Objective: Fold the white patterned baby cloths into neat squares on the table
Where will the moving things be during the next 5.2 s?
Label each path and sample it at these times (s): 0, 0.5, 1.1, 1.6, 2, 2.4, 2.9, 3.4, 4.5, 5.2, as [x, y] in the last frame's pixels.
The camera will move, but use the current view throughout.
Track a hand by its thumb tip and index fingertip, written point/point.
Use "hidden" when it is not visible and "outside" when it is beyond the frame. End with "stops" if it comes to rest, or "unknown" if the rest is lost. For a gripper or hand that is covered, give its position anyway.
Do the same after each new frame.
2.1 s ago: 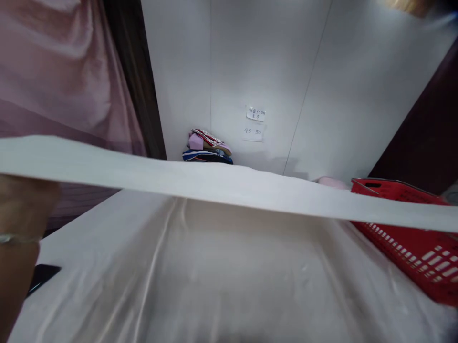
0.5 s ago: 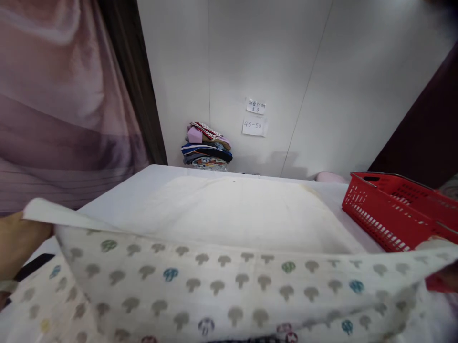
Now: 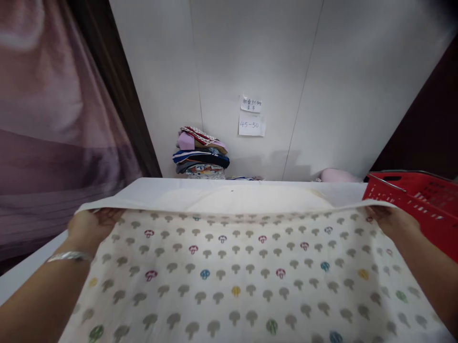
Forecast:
white mushroom-patterned baby cloth: [236, 267] [234, 234] [235, 233] [238, 232] [239, 266] [239, 266] [238, 264] [239, 255] stops
left hand: [101, 200]/[114, 188] [187, 211]/[188, 206] [168, 289]/[186, 268] [147, 291]/[169, 273] [163, 306]/[175, 286] [223, 209]/[224, 208] [226, 203]/[227, 202] [229, 194]/[228, 196] stops
right hand: [394, 201]/[371, 189] [302, 218]/[301, 211] [362, 278]/[345, 259] [398, 282]/[377, 265] [400, 288]/[379, 274] [281, 205]/[274, 203] [266, 207]/[265, 204] [272, 196]/[270, 195] [268, 199]/[267, 198] [267, 199]/[269, 201]

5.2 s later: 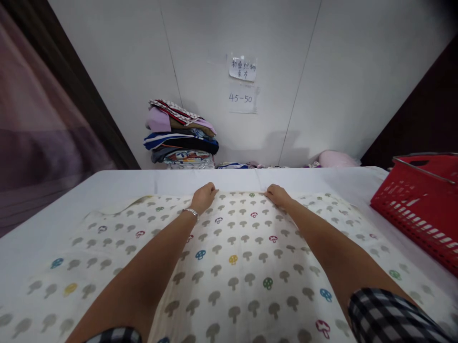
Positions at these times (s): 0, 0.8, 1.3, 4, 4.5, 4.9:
white mushroom-patterned baby cloth: [233, 267] [227, 294] [222, 298] [216, 281] [222, 288] [211, 305]
left hand: [217, 190]/[215, 193] [189, 223]/[192, 219] [180, 253]/[184, 246] unknown
right hand: [265, 193]/[267, 196] [290, 218]/[286, 215] [325, 224]/[317, 219] [342, 229]/[339, 227] [377, 216]/[370, 203] [378, 271]/[361, 249]

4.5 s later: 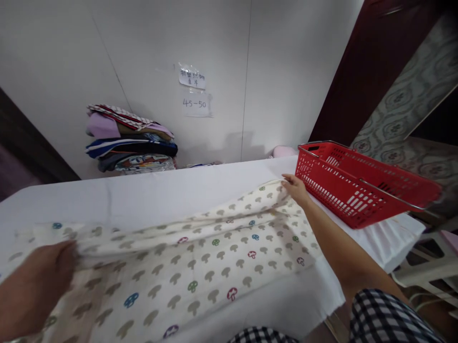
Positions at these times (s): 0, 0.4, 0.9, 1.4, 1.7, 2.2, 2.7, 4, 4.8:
white mushroom-patterned baby cloth: [182, 257] [172, 267] [152, 282] [154, 280] [153, 280] [155, 281] [156, 283] [179, 297] [171, 296]
right hand: [282, 183]/[280, 177] [275, 211]/[271, 204] [262, 224]/[259, 213] [258, 242]/[255, 235] [258, 243]/[257, 241] [264, 246]/[262, 245] [271, 244]/[267, 245] [309, 244]/[305, 238] [309, 241]/[307, 236]

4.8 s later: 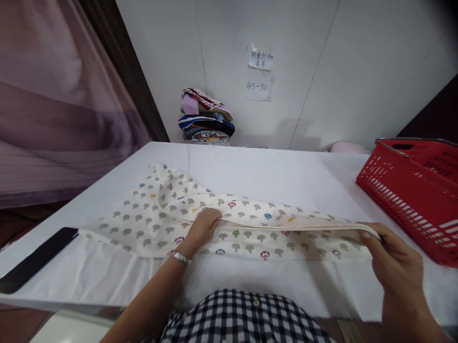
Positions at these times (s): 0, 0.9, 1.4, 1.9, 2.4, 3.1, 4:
white mushroom-patterned baby cloth: [225, 226] [224, 224] [224, 224] [240, 220] [230, 217] [230, 229] [224, 229]
left hand: [220, 219]/[223, 219] [218, 236]/[220, 235] [216, 234]/[220, 234] [239, 232]/[240, 232] [269, 234]/[264, 233] [207, 219]/[211, 214] [190, 217]/[192, 213]
right hand: [362, 233]/[360, 229] [361, 232]/[360, 227] [361, 230]/[361, 227] [408, 207]/[409, 203] [269, 243]/[260, 231] [282, 242]/[276, 234] [281, 238]/[275, 230]

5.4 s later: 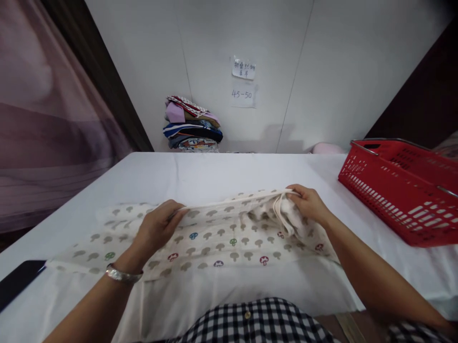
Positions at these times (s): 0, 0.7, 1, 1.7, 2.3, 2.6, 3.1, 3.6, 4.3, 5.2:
white mushroom-patterned baby cloth: [222, 233] [232, 237] [232, 237] [223, 237] stops
left hand: [186, 213]/[186, 214] [244, 226]/[243, 228] [218, 230]/[226, 223] [144, 231]/[152, 221] [169, 225]/[174, 218] [180, 242]/[184, 241] [177, 221]/[181, 215] [160, 249]/[166, 245] [176, 278]/[180, 273] [160, 249]/[164, 250]
right hand: [288, 195]/[284, 192] [250, 225]/[242, 220] [254, 221]/[248, 220] [266, 199]/[264, 197] [267, 207]/[264, 204] stops

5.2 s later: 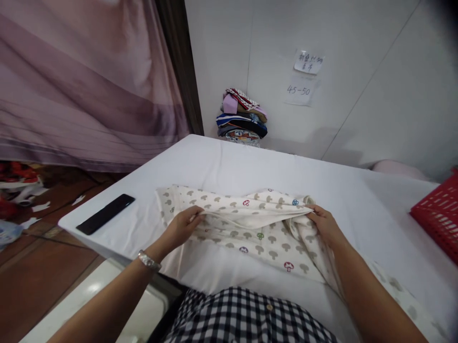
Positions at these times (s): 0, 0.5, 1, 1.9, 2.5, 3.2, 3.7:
white mushroom-patterned baby cloth: [254, 227] [251, 225] [250, 225] [250, 218] [246, 215] [246, 214] [258, 213]
left hand: [203, 216]/[204, 218] [189, 180]/[192, 176] [203, 181]/[205, 182] [204, 152]/[197, 158] [199, 152]/[194, 159] [183, 165]/[180, 170] [159, 99]/[163, 110]
right hand: [304, 211]/[302, 208] [307, 213]/[302, 209] [298, 212]/[295, 210] [298, 203]/[296, 203] [277, 204]/[271, 190] [280, 191]/[278, 191] [363, 156]/[362, 156]

